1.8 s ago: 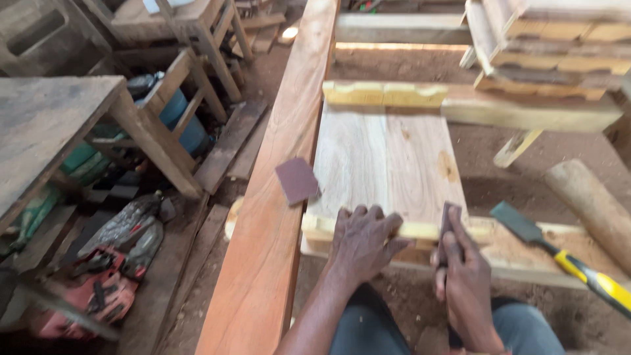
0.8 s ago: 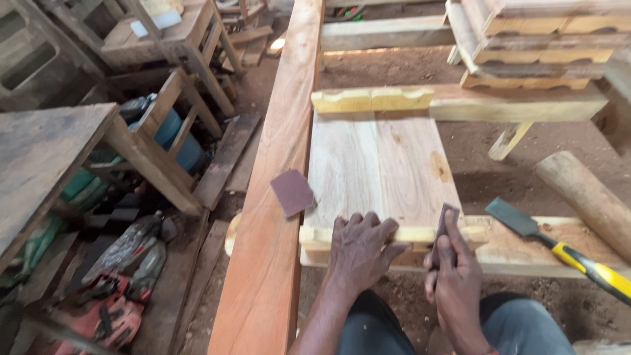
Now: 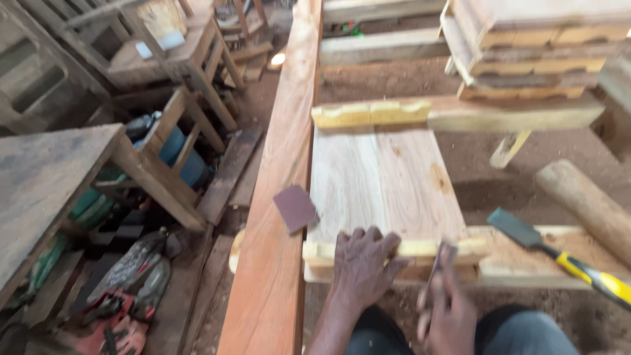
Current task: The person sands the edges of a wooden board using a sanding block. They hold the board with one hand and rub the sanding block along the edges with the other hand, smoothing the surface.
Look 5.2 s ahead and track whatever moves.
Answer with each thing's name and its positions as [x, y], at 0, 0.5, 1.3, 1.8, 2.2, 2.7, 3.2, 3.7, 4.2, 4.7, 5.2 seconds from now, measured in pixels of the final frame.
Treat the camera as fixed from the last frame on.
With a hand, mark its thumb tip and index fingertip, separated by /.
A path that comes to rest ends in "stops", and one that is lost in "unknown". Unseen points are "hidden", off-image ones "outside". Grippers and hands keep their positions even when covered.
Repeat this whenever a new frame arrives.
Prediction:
narrow maroon sanding block: [442, 268] [443, 249] [444, 254] [442, 258] [449, 242] [448, 267] [451, 245] [447, 271] [454, 245] [451, 260] [453, 244]
right hand: [436, 277]/[442, 246] [440, 255]/[444, 233] [439, 263]/[440, 242] [434, 266]/[437, 242] [445, 254]/[446, 228] [443, 253]/[446, 234] [446, 255]/[448, 231] [445, 255]/[448, 232] [451, 261]/[451, 234] [442, 271]/[444, 247] [446, 257]/[445, 236]

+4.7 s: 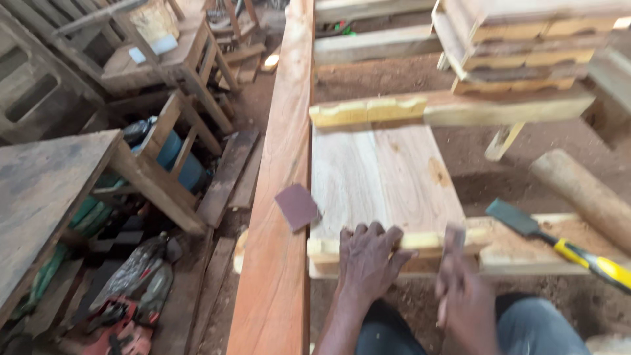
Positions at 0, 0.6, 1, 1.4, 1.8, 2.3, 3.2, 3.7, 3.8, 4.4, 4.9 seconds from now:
narrow maroon sanding block: [453, 249] [454, 234] [451, 235] [440, 266] [447, 246] [450, 242] [453, 236] [460, 261] [459, 248] [455, 259] [460, 237]
right hand: [444, 260]/[445, 237] [447, 247]/[446, 227] [447, 248]/[448, 224] [447, 244]/[450, 223] [441, 253]/[445, 231] [444, 252]/[445, 230] [451, 244]/[448, 226] [455, 274]/[450, 246] [456, 260]/[454, 236] [448, 273]/[447, 245] [455, 251]/[452, 226]

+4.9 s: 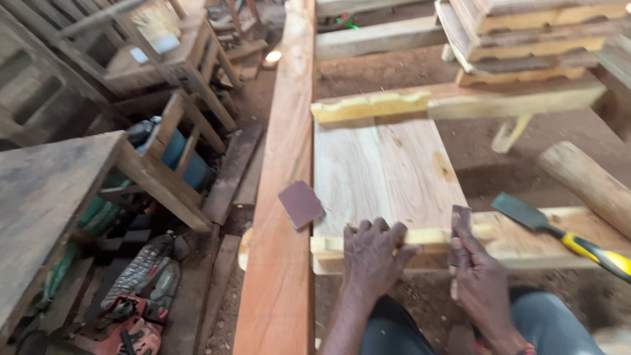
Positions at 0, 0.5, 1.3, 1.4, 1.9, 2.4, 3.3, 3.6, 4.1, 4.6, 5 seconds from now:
narrow maroon sanding block: [460, 233] [449, 254] [450, 233] [452, 247] [458, 230] [456, 249] [486, 235] [499, 237] [500, 239] [488, 240] [522, 239]
left hand: [421, 250]/[399, 243] [418, 251]/[397, 239] [420, 250]/[400, 238] [419, 250]/[402, 237] [416, 249]/[399, 236] [419, 249]/[399, 236] [427, 251]/[403, 239] [449, 248]/[417, 237] [447, 245]/[419, 238] [444, 239]/[417, 235] [438, 235]/[417, 237]
right hand: [456, 246]/[453, 222] [441, 268]/[442, 243] [445, 241]/[444, 219] [447, 256]/[450, 226] [452, 242]/[454, 220] [450, 262]/[452, 235] [479, 247]/[488, 215] [492, 250]/[509, 216] [495, 257]/[527, 216] [505, 256]/[489, 243] [538, 247]/[525, 233]

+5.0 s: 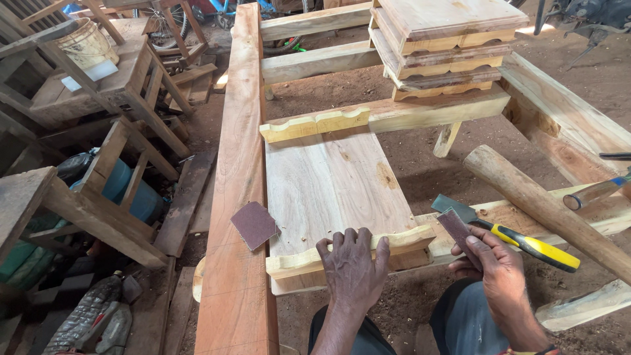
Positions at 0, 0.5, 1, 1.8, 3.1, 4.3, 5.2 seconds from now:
narrow maroon sanding block: [459, 235] [431, 243] [412, 245] [418, 251] [413, 259] [418, 233] [414, 245]
left hand: [385, 240]/[369, 245] [394, 253]/[365, 246] [385, 254]/[365, 240] stops
right hand: [473, 240]/[461, 229] [432, 256]/[429, 231] [410, 263]/[407, 234] [416, 266]/[413, 242] [408, 269]/[402, 244] [420, 249]/[414, 224] [413, 262]/[410, 237]

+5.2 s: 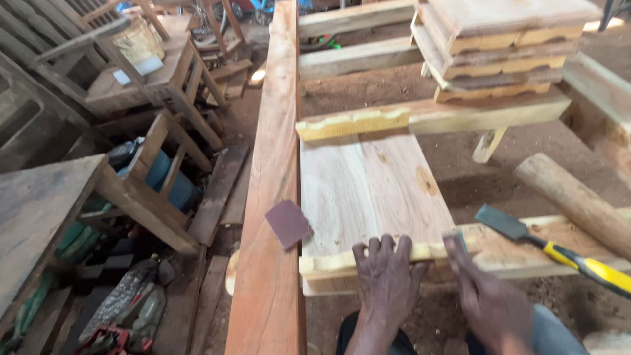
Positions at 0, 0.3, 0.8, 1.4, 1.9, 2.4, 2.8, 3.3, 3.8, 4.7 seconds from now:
narrow maroon sanding block: [456, 254] [459, 262] [453, 247] [443, 249] [442, 264] [436, 247] [439, 251] [441, 259] [436, 251] [441, 248]
right hand: [454, 272]/[452, 246] [454, 275]/[452, 249] [449, 259]/[448, 239] [441, 256]/[439, 238] [439, 266]/[433, 244] [438, 252]/[430, 231] [441, 256]/[433, 251] [442, 269]/[435, 248] [436, 257]/[429, 239] [443, 254]/[438, 234]

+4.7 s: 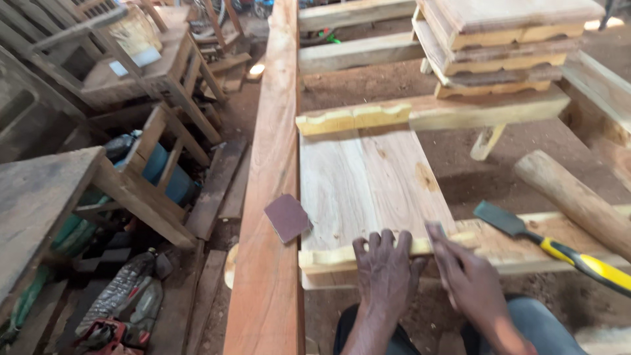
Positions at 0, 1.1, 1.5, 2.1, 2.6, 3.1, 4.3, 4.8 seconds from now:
narrow maroon sanding block: [438, 246] [439, 249] [442, 261] [450, 242] [436, 264] [432, 244] [447, 259] [442, 243]
right hand: [440, 251]/[435, 231] [436, 260]/[435, 238] [440, 265]/[437, 241] [448, 254]/[447, 238] [437, 270]/[433, 245] [434, 248]/[433, 231] [446, 267]/[438, 241] [444, 251]/[441, 236]

